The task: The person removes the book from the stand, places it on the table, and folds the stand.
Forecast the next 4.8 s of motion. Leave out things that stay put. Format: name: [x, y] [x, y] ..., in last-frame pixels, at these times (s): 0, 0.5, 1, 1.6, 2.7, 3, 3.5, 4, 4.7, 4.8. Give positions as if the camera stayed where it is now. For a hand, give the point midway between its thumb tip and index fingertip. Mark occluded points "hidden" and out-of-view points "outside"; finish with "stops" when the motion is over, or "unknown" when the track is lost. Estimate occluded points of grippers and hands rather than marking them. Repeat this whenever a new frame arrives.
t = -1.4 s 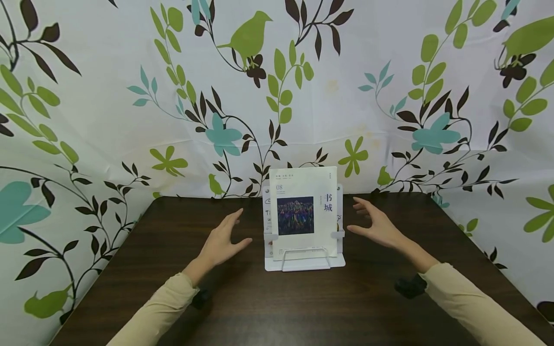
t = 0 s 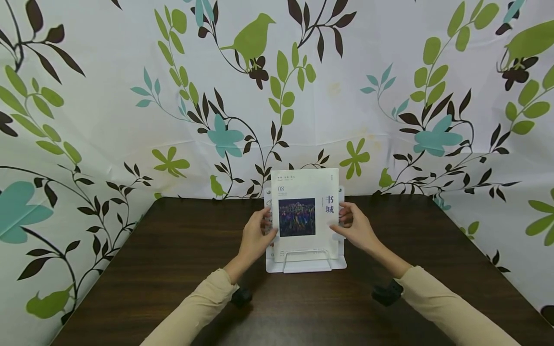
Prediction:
white paperback book: [306, 216] [305, 216] [306, 216] [306, 216] [306, 217] [306, 213] [307, 204] [308, 194] [311, 185] [313, 186]
left hand: [271, 220] [271, 221] [272, 223] [272, 225] [273, 224] [273, 222] [272, 211] [273, 200] [275, 192] [277, 194]
right hand: [335, 217] [335, 217] [336, 217] [336, 218] [335, 219] [335, 216] [335, 206] [339, 197] [342, 188] [345, 188]

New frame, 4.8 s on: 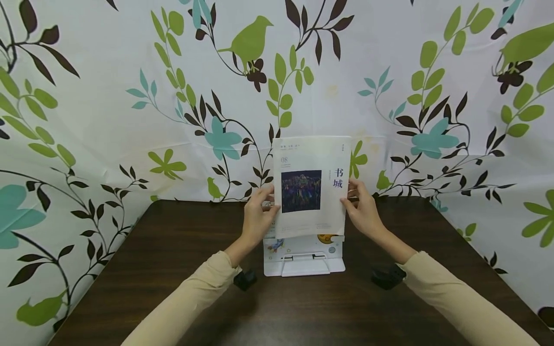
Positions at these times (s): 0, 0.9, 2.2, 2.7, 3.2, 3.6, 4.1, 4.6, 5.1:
white paperback book: [311, 188] [338, 221] [377, 255] [388, 264] stops
left hand: [275, 196] [306, 230] [347, 260] [356, 270] [359, 272] [360, 271] [360, 269] [361, 276] [363, 277]
right hand: [343, 191] [368, 216] [404, 255] [416, 264] [422, 266] [424, 264] [420, 259] [420, 262] [419, 265]

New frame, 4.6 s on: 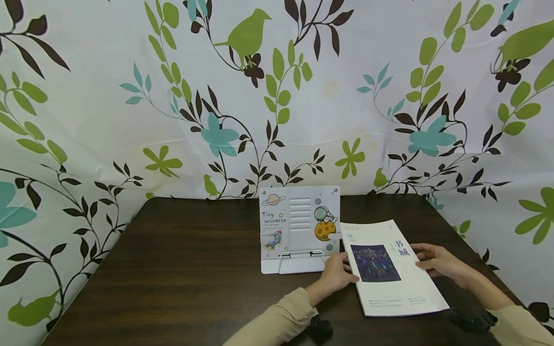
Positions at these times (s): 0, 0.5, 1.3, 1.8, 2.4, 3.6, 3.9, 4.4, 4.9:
left hand: [358, 274] [360, 275] [352, 274] [339, 266] [269, 228] [259, 221] [259, 221] [258, 224] [258, 234]
right hand: [416, 260] [415, 262] [417, 264] [410, 244] [373, 229] [338, 220] [337, 220] [337, 219] [333, 216]

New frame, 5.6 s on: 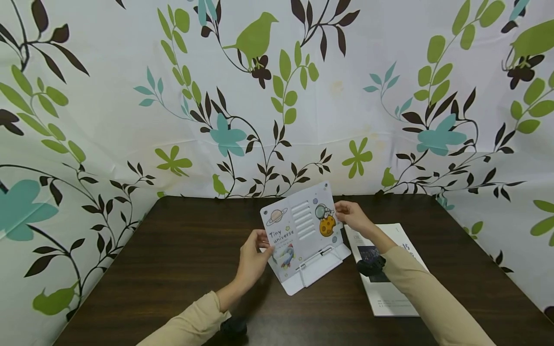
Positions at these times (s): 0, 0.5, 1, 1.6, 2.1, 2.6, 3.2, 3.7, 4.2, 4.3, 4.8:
left hand: [269, 245] [266, 239] [264, 209] [265, 211] [266, 215] [264, 217] [270, 227] [282, 238] [296, 243] [299, 244] [302, 245]
right hand: [333, 213] [336, 208] [333, 243] [320, 262] [314, 260] [314, 259] [319, 253] [323, 248] [326, 244] stops

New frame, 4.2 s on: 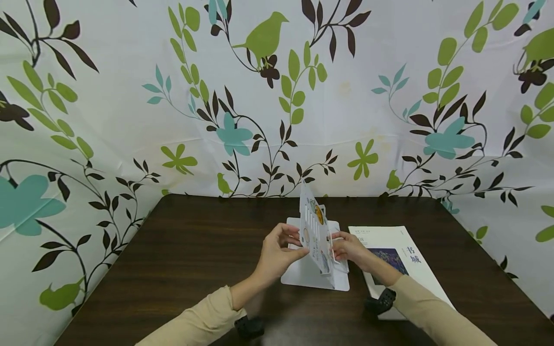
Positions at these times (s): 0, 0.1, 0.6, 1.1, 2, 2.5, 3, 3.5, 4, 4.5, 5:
left hand: [302, 244] [305, 245] [308, 246] [301, 245] [291, 257] stops
right hand: [331, 245] [331, 245] [332, 244] [333, 237] [315, 252] [315, 253] [317, 253] [322, 252] [330, 250] stops

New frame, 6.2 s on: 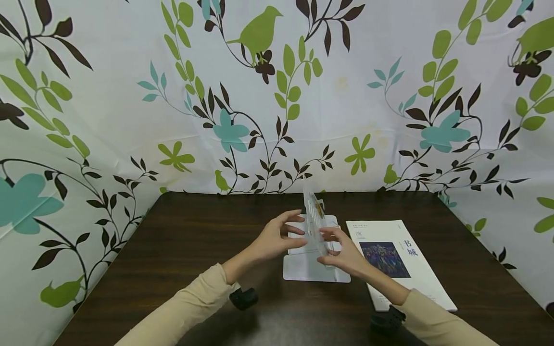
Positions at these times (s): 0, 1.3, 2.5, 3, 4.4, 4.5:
white folding book stand with space cartoons: [316, 239] [306, 239] [304, 246] stops
left hand: [303, 227] [277, 242] [264, 266] [263, 270] unknown
right hand: [317, 246] [315, 260] [311, 269] [310, 270] [338, 260] [338, 261]

